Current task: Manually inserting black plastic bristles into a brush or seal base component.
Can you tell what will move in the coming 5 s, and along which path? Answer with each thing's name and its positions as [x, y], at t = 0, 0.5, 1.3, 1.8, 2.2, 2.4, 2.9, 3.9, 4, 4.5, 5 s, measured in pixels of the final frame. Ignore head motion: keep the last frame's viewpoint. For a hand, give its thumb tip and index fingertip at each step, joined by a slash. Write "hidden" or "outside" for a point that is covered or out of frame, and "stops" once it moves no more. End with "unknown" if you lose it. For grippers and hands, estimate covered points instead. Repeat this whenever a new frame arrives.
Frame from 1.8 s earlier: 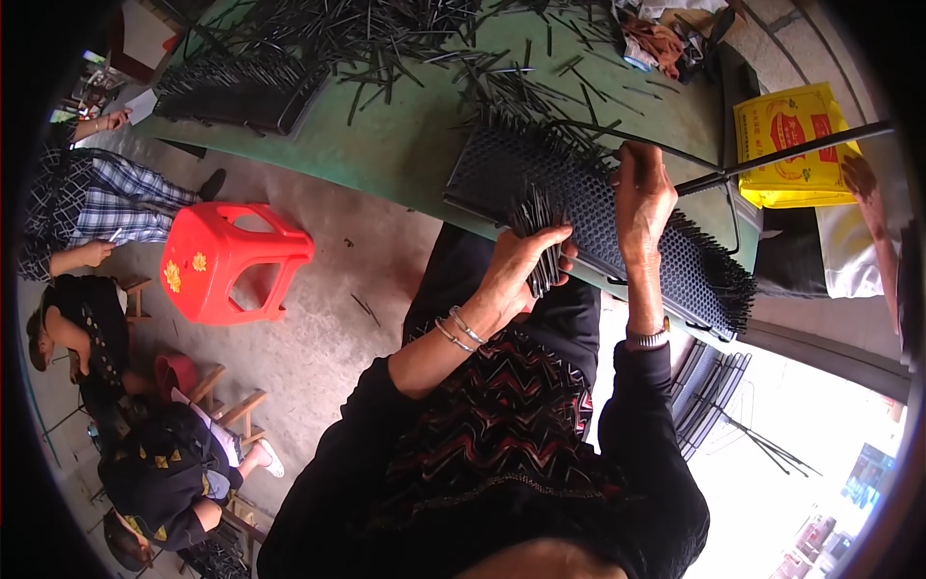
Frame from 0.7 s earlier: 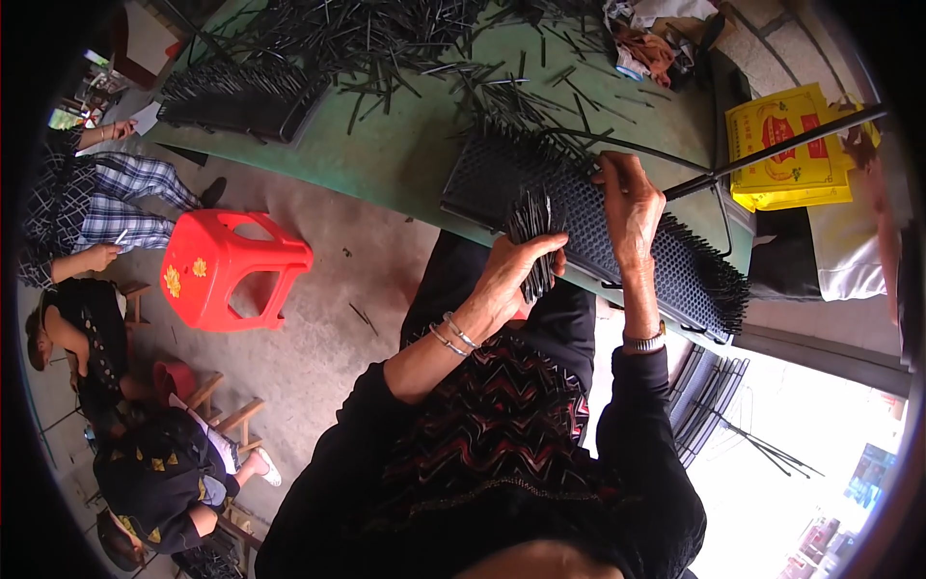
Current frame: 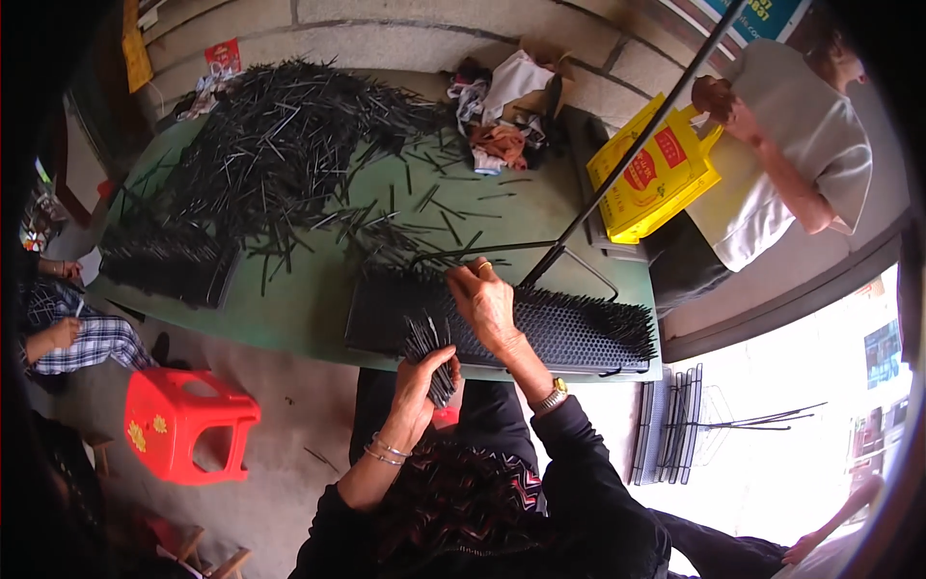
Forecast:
bundle of black plastic bristles: [433, 362] [439, 362] [447, 366] [443, 368] [447, 373] [448, 373] [445, 374] [447, 370] [450, 368] [446, 367] [458, 375]
left hand: [451, 347]/[450, 355] [458, 348]/[461, 352] [468, 358]/[471, 361] [455, 345]/[458, 343] [461, 359]/[470, 358] [459, 357]/[468, 357] [462, 359]/[466, 370] [464, 356]/[467, 369] [468, 357]/[471, 366] [464, 353]/[467, 358] [468, 354]/[479, 359]
right hand: [452, 281]/[453, 274] [451, 329]/[448, 322] [477, 341]/[472, 343] [498, 275]/[497, 272] [484, 266]/[483, 261] [480, 263]/[479, 258] [476, 259]/[475, 255] [467, 313]/[466, 306] [472, 320]/[467, 318] [474, 317]/[473, 321] [503, 269]/[501, 265]

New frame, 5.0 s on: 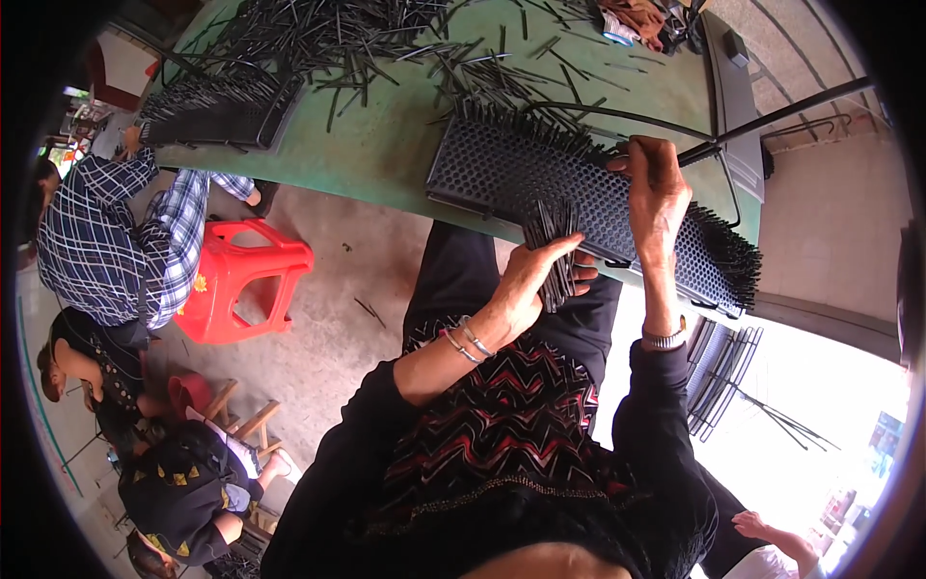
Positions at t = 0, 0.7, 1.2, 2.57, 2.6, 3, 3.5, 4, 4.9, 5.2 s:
left hand: [571, 234]/[580, 243] [570, 232]/[574, 258] [580, 231]/[583, 239] [580, 233]/[583, 245] [580, 231]/[583, 243] [584, 232]/[584, 246] [588, 235]/[587, 261] [591, 248]/[594, 255] stops
right hand: [635, 148]/[632, 143] [601, 152]/[598, 133] [595, 213]/[588, 211] [594, 212]/[591, 206] [593, 217]/[589, 213] [641, 153]/[640, 146] [611, 163]/[616, 142] [655, 174]/[654, 168] [619, 197]/[619, 189] [666, 181]/[663, 180]

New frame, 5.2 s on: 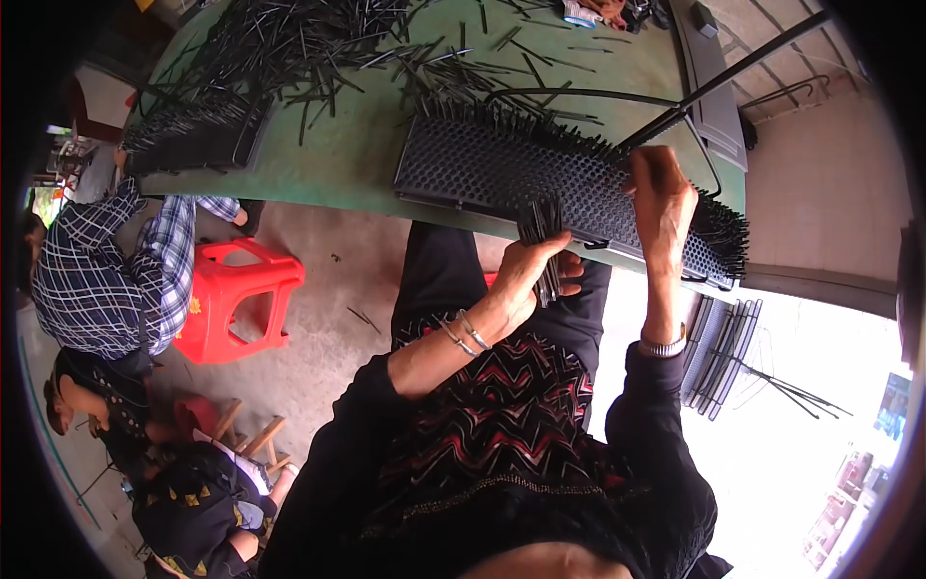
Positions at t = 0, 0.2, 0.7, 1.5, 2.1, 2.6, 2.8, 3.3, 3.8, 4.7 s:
bundle of black plastic bristles: [544, 250] [555, 248] [552, 243] [549, 240] [547, 241] [552, 244] [549, 244] [548, 243] [556, 243] [563, 230]
left hand: [566, 230]/[570, 242] [580, 233]/[576, 252] [576, 231]/[582, 238] [574, 222]/[579, 236] [573, 219]/[577, 235] [574, 224]/[581, 241] [572, 224]/[577, 238] [574, 226]/[576, 239] [582, 224]/[585, 237] [586, 215]/[587, 230]
right hand: [638, 157]/[636, 157] [630, 137]/[635, 135] [617, 136]/[617, 132] [597, 153]/[604, 138] [613, 182]/[612, 179] [630, 146]/[631, 141] [627, 147]/[628, 142] [610, 151]/[613, 142] [601, 197]/[597, 197] [615, 157]/[618, 142]

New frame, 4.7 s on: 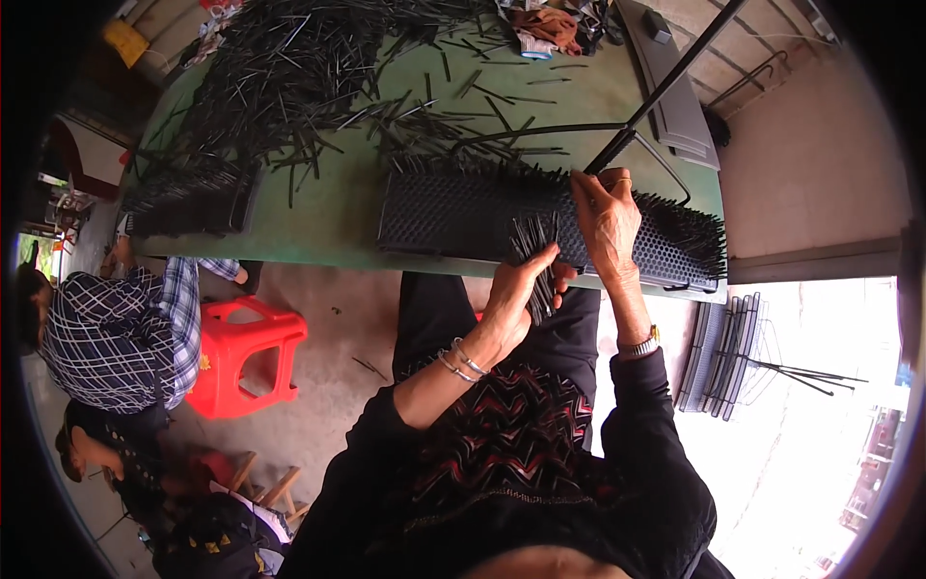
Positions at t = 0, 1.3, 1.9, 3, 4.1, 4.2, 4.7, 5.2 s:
bundle of black plastic bristles: [537, 265] [539, 287] [539, 279] [527, 258] [543, 274] stops
left hand: [555, 247]/[560, 261] [554, 270]/[559, 275] [558, 256]/[561, 268] [546, 236]/[552, 242] [559, 255]/[562, 264] [559, 252]/[563, 262] [564, 252]/[568, 260] [573, 265]/[578, 264]
right hand: [578, 185]/[579, 170] [613, 181]/[612, 173] [595, 177]/[590, 169] [561, 210]/[555, 214] [594, 173]/[594, 164] [592, 173]/[590, 163] [596, 177]/[603, 164] [578, 234]/[573, 231]

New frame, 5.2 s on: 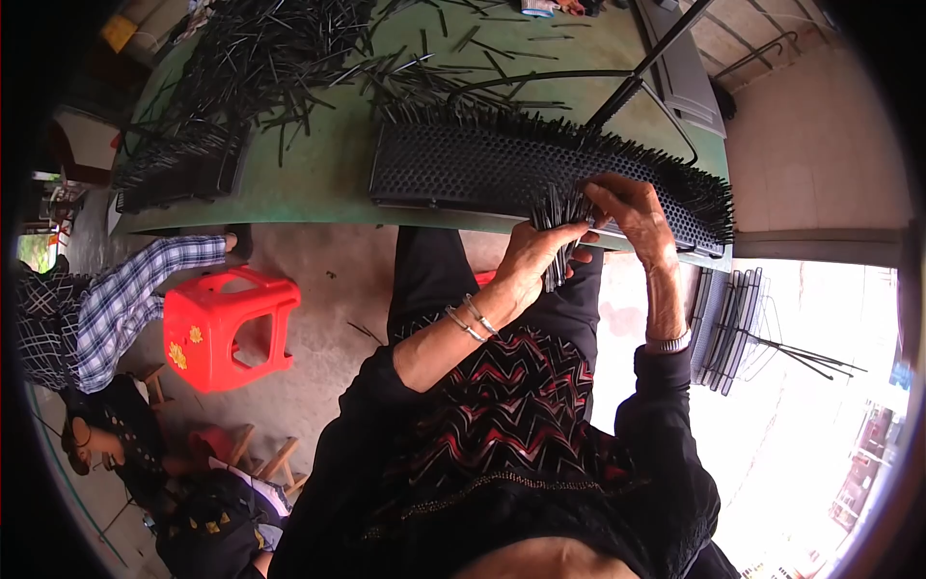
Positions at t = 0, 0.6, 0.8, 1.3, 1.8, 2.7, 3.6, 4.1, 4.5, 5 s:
right hand: [591, 191]/[584, 188] [659, 143]/[652, 140] [646, 139]/[644, 133] [613, 134]/[613, 122] [613, 135]/[629, 119] [605, 175]/[598, 178] [659, 135]/[657, 131] [656, 136]/[653, 129] [639, 143]/[637, 133] [627, 172]/[626, 157]

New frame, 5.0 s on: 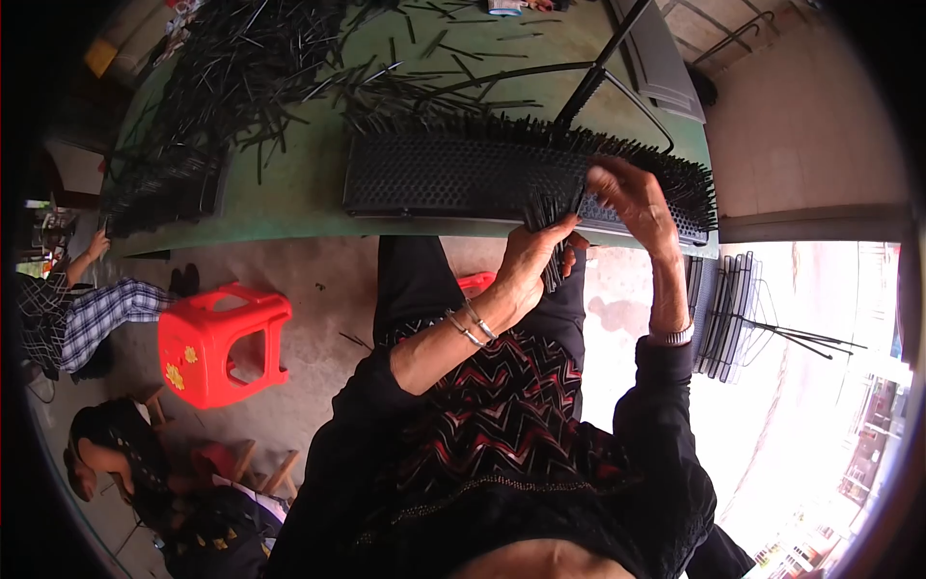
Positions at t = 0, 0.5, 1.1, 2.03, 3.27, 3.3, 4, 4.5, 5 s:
bundle of black plastic bristles: [548, 236] [550, 249] [543, 251] [558, 232] [556, 233] [555, 233] [542, 256] [531, 245] [550, 238]
single black plastic bristle: [580, 194] [605, 185] hidden hidden hidden hidden hidden hidden hidden
left hand: [573, 216]/[577, 225] [578, 229]/[582, 239] [554, 225]/[563, 233] [578, 212]/[589, 223] [572, 207]/[578, 217] [568, 204]/[574, 213] [555, 228]/[566, 237] [546, 222]/[557, 228] [575, 220]/[580, 231]
right hand: [598, 170]/[597, 155] [641, 162]/[632, 161] [628, 147]/[628, 135] [622, 152]/[625, 132] [599, 205]/[591, 206] [601, 205]/[594, 206] [651, 145]/[651, 142] [633, 153]/[630, 144] [636, 151]/[643, 134]

